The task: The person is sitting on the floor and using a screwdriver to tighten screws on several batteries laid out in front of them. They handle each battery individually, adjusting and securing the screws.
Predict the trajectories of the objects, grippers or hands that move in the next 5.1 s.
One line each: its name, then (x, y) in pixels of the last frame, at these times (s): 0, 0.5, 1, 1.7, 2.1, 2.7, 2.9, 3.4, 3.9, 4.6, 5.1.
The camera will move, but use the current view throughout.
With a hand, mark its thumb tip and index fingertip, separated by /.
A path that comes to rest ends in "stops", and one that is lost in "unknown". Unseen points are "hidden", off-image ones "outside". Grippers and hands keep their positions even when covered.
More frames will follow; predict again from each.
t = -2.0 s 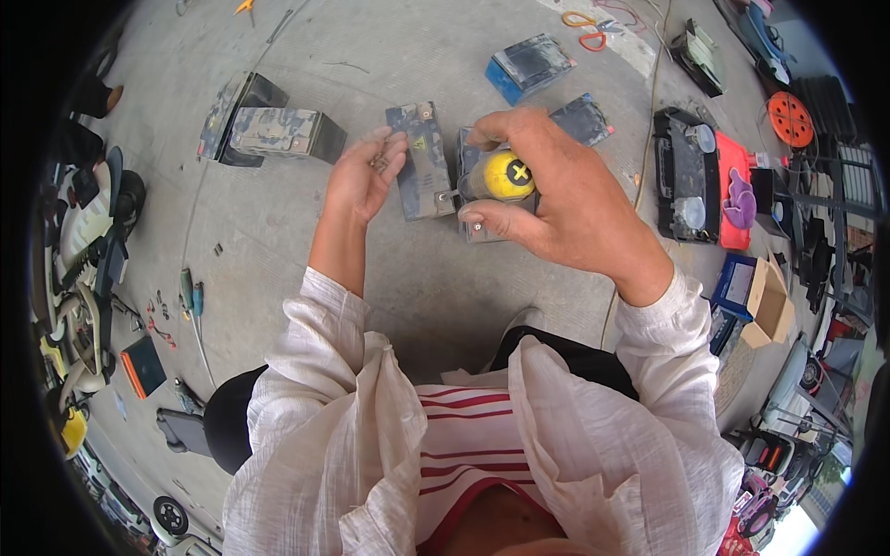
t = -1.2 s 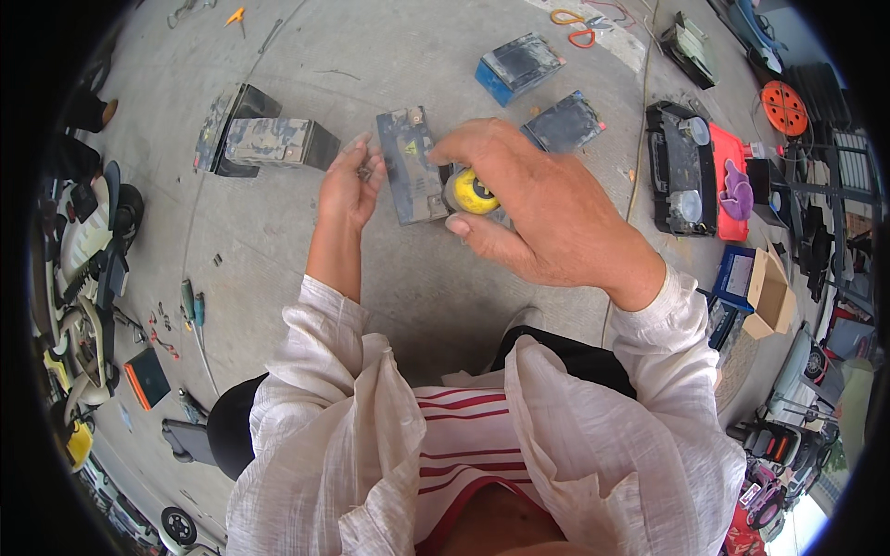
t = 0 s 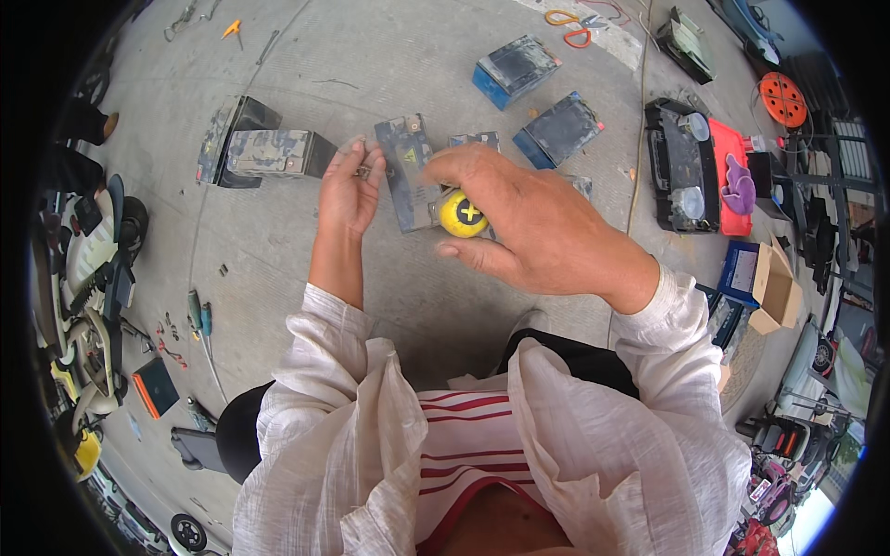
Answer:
yellow and black screwdriver: (459, 213) (455, 216) (466, 192) (460, 200) (457, 211) (469, 217) (465, 196) (473, 185) (512, 184) (522, 128) (526, 131)
handful of small metal screws: (362, 170) (358, 171) (359, 165) (350, 149) (381, 303) (383, 258) (381, 256) (369, 241) (384, 194) (384, 186) (386, 183)
left hand: (355, 143)/(362, 139) (353, 142)/(359, 136) (347, 142)/(357, 132) (323, 104)/(338, 105) (365, 267)/(380, 271) (372, 230)/(380, 233) (370, 229)/(380, 231) (356, 214)/(364, 214) (366, 169)/(376, 169) (359, 158)/(370, 158) (361, 158)/(374, 156)
right hand: (442, 258)/(444, 183) (443, 263)/(441, 195) (442, 222)/(458, 163) (434, 237)/(453, 175) (454, 243)/(445, 191) (476, 251)/(455, 191) (461, 231)/(456, 169) (453, 223)/(462, 159) (486, 209)/(524, 145) (574, 118)/(585, 97) (574, 125)/(586, 101)

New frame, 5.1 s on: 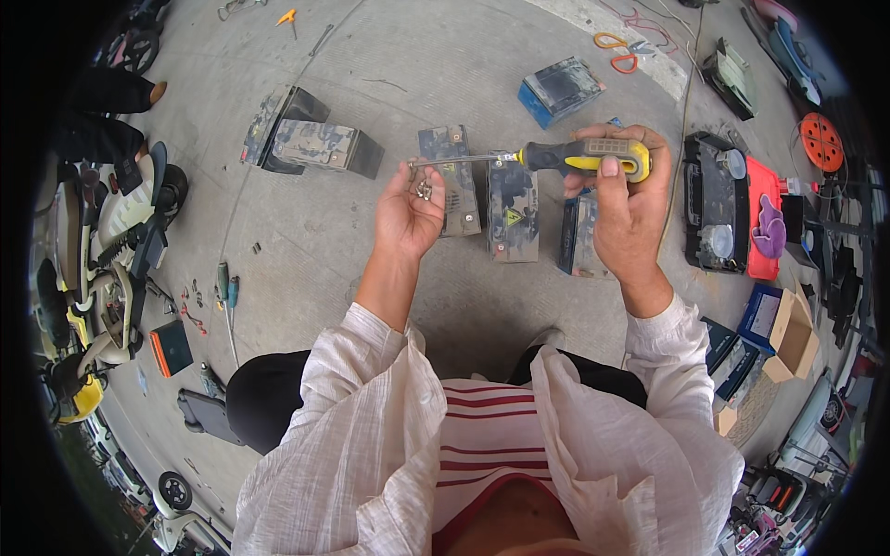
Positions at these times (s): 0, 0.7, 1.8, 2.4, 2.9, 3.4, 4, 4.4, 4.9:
yellow and black screwdriver: (556, 157) (543, 111) (446, 89) (447, 72) (435, 82) (428, 75) stops
left hand: (401, 162)/(414, 162) (432, 150)/(442, 151) (459, 147)/(463, 137) (445, 139)/(451, 132) (444, 138)/(451, 134) (444, 138)/(452, 137) (444, 138)/(452, 141) stops
right hand: (602, 155)/(616, 133) (580, 92)/(595, 75) (455, 97)/(456, 53) (446, 58)/(468, 28) (432, 70)/(461, 39) (416, 73)/(446, 37) (417, 68)/(452, 43) (427, 68)/(449, 41) (417, 65)/(455, 35)

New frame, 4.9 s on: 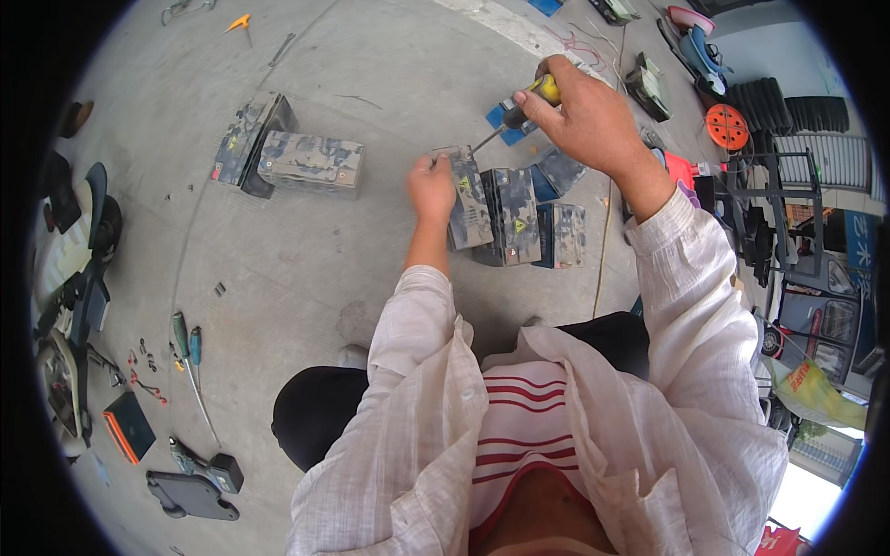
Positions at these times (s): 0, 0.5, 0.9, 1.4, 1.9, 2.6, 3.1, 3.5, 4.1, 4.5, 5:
right hand: (519, 101)/(542, 81) (522, 103)/(540, 84) (519, 103)/(543, 87) (512, 109)/(547, 94) (520, 107)/(557, 90) (517, 103)/(557, 89) (512, 114)/(548, 101) (512, 112)/(549, 98) (515, 113)/(545, 91) (513, 116)/(544, 96) (520, 107)/(559, 98)

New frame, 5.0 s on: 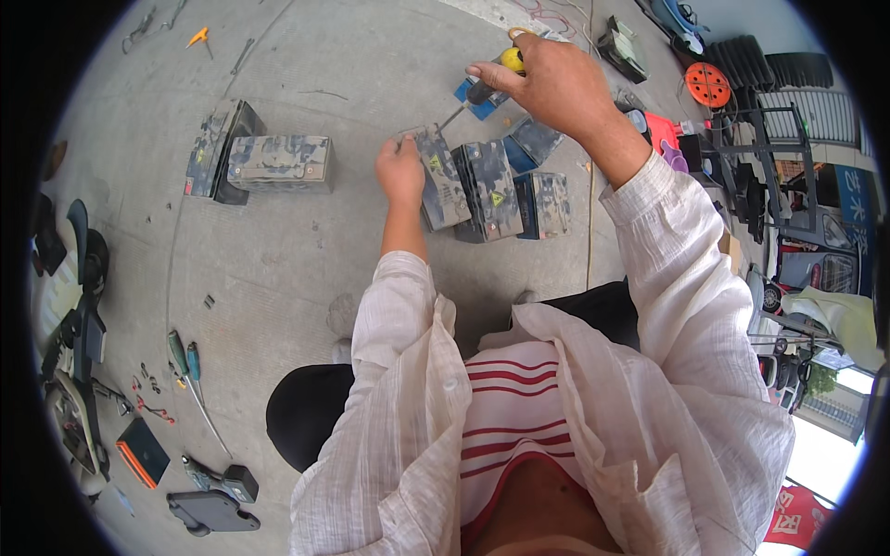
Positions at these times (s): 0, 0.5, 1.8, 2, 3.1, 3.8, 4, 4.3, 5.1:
yellow and black screwdriver: (483, 89) (477, 86) (478, 85) (483, 90) (516, 84) (515, 75) (508, 78) (491, 80) (510, 75)
handful of small metal screws: hidden hidden hidden hidden hidden (323, 120) (404, 251) (399, 264) (396, 269)
dusty gray battery: (281, 161) (281, 161) (281, 161) (281, 161) (341, 178) (392, 209) stops
left hand: (409, 136)/(416, 146) (408, 136)/(415, 142) (381, 130)/(378, 134) (265, 128)/(246, 148) (313, 132)/(289, 144) (339, 88)/(348, 90) (400, 232)/(406, 213) (383, 246)/(390, 230) (373, 252)/(389, 235)
right hand: (479, 75)/(521, 62) (469, 84)/(508, 65) (477, 70)/(511, 61) (485, 79)/(522, 68) (520, 82)/(545, 86) (496, 84)/(522, 69) (490, 82)/(514, 63) (481, 87)/(495, 60) (506, 89)/(526, 68)

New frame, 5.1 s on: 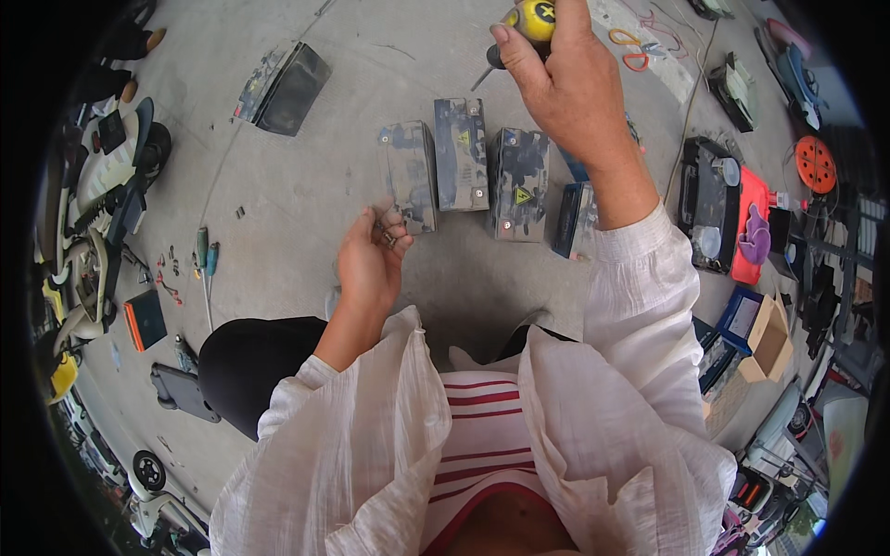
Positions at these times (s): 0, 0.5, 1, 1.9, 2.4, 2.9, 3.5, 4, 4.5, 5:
yellow and black screwdriver: (515, 39) (585, 90) (586, 97) (583, 125) (571, 101) (572, 91) (570, 88) (567, 85) (554, 83) (559, 95)
handful of small metal screws: (385, 235) (396, 240) (403, 242) (405, 243) stops
left hand: (366, 211)/(391, 199) (378, 214)/(403, 206) (386, 216)/(410, 208) (389, 217)/(413, 211) (392, 218)/(416, 212) stops
right hand: (507, 56)/(540, 33) (586, 77)/(603, 55) (578, 89)/(602, 67) (584, 144)/(582, 109) (568, 119)/(564, 70) (547, 96)/(573, 56) (551, 83)/(579, 56) (553, 82)/(578, 50) (540, 113)/(564, 77) (534, 104)/(558, 69)

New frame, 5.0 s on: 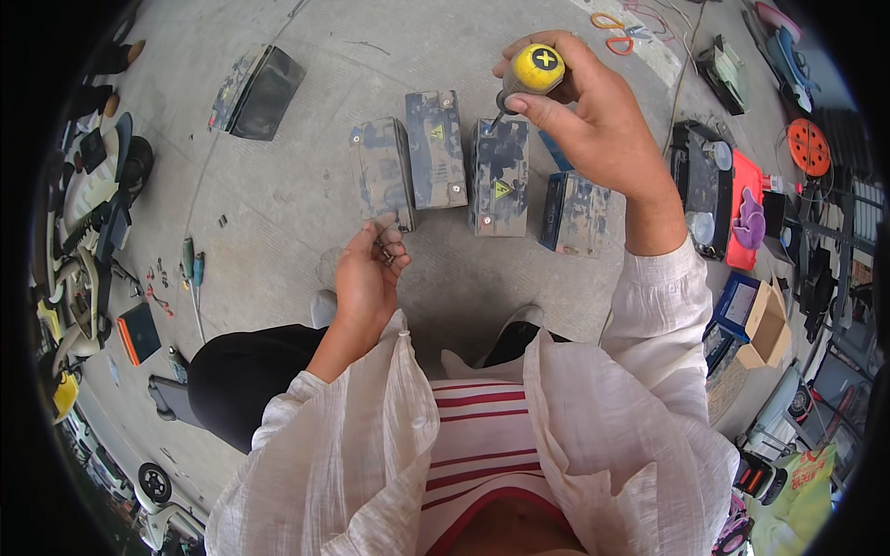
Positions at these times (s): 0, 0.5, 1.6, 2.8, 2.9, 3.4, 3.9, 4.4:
yellow and black screwdriver: (526, 79) (528, 112) (503, 156) (467, 161) (467, 172) (454, 190) (472, 150) (469, 144)
right hand: (498, 92)/(524, 51) (523, 114)/(534, 66) (511, 183)/(482, 130) (462, 194)/(467, 140) (458, 204)/(468, 146) (454, 228)/(452, 163) (455, 182)/(469, 122) (440, 182)/(467, 122)

